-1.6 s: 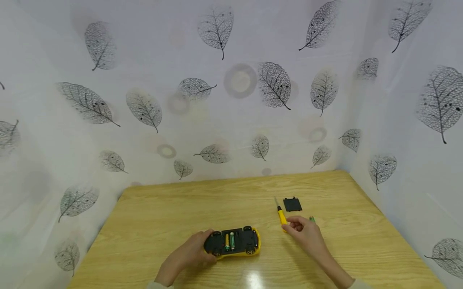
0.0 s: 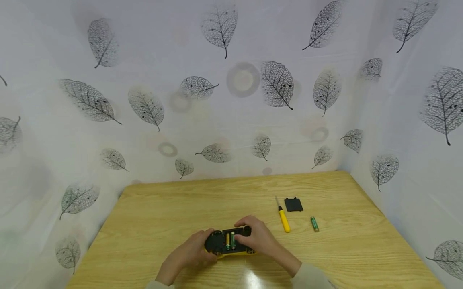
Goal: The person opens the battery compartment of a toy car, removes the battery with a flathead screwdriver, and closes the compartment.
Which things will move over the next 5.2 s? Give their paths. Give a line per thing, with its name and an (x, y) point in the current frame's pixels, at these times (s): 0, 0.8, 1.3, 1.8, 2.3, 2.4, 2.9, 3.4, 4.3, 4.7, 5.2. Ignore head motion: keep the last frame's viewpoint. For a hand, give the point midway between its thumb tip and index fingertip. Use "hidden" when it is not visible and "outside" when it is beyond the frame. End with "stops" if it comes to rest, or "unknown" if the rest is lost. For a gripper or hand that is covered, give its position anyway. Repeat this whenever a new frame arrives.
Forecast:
green AA battery: (233, 240) (233, 240) (233, 239) (233, 239) (234, 239) (234, 240) (239, 228) (261, 221) (309, 213) (320, 215) (325, 219)
right hand: (233, 232) (232, 238) (233, 237) (233, 235) (231, 241) (232, 242) (237, 228) (260, 219) (309, 209) (320, 210) (326, 215)

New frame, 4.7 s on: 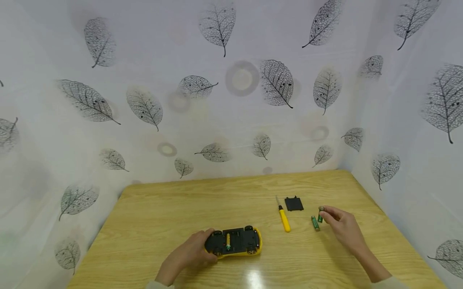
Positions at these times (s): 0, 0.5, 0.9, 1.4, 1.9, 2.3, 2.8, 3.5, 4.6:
green AA battery: (315, 223) (315, 223) (315, 223) (315, 223) (315, 223) (316, 224) (315, 224) (298, 226) (298, 226)
green AA battery: (320, 214) (326, 218) (325, 223) (324, 224) (323, 224) (320, 224) stops
right hand: (321, 210) (326, 214) (324, 218) (322, 221) (321, 222) (322, 222) (323, 220) (316, 210) (256, 223)

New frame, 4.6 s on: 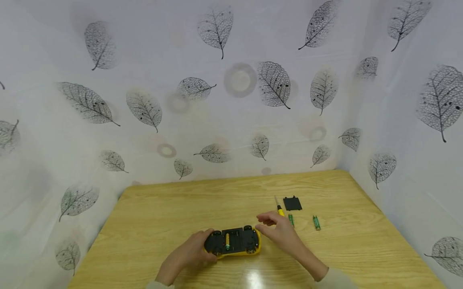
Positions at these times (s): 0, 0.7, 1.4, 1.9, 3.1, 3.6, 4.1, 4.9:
gold and green AA battery: (227, 241) (227, 241) (227, 241) (227, 240) (227, 241) (226, 242) (228, 239) (236, 226)
right hand: (255, 223) (234, 236) (229, 242) (227, 244) (225, 244) (226, 248) (226, 241) (234, 228)

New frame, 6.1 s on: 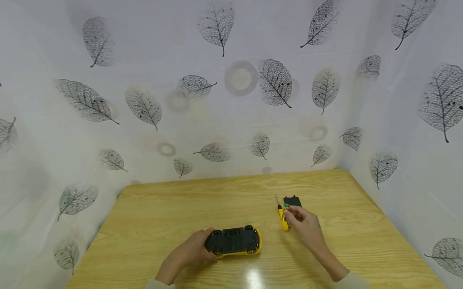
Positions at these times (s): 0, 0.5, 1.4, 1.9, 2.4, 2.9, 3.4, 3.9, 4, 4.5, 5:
gold and green AA battery: (286, 212) (300, 214) (300, 220) stops
right hand: (284, 213) (299, 213) (299, 221) (297, 221) (296, 220) (299, 216) (301, 206) (300, 197) (300, 197) (297, 199) (295, 200)

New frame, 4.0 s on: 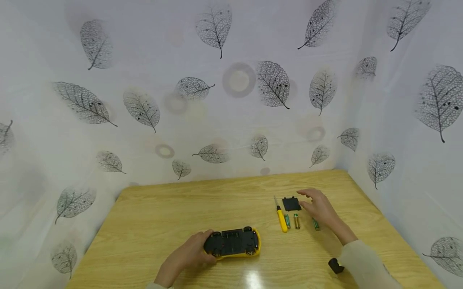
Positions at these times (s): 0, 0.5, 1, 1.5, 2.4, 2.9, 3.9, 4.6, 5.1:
black plastic battery cover: (292, 204) (292, 204) (291, 204) (291, 204) (291, 202) (290, 199) (293, 195) (277, 199) (260, 207)
right hand: (299, 198) (296, 200) (294, 201) (292, 201) (293, 201) (287, 201) (290, 196) (274, 200) (256, 209)

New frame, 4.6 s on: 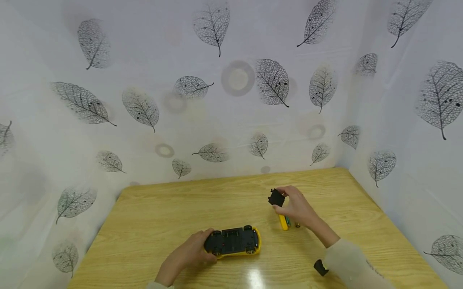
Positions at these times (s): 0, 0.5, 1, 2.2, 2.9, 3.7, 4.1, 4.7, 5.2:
black plastic battery cover: (276, 198) (259, 206) (241, 216) (233, 236) (233, 238) stops
right hand: (274, 199) (256, 208) (239, 218) (229, 238) (230, 241) (231, 240) (232, 242) (230, 240) (228, 241)

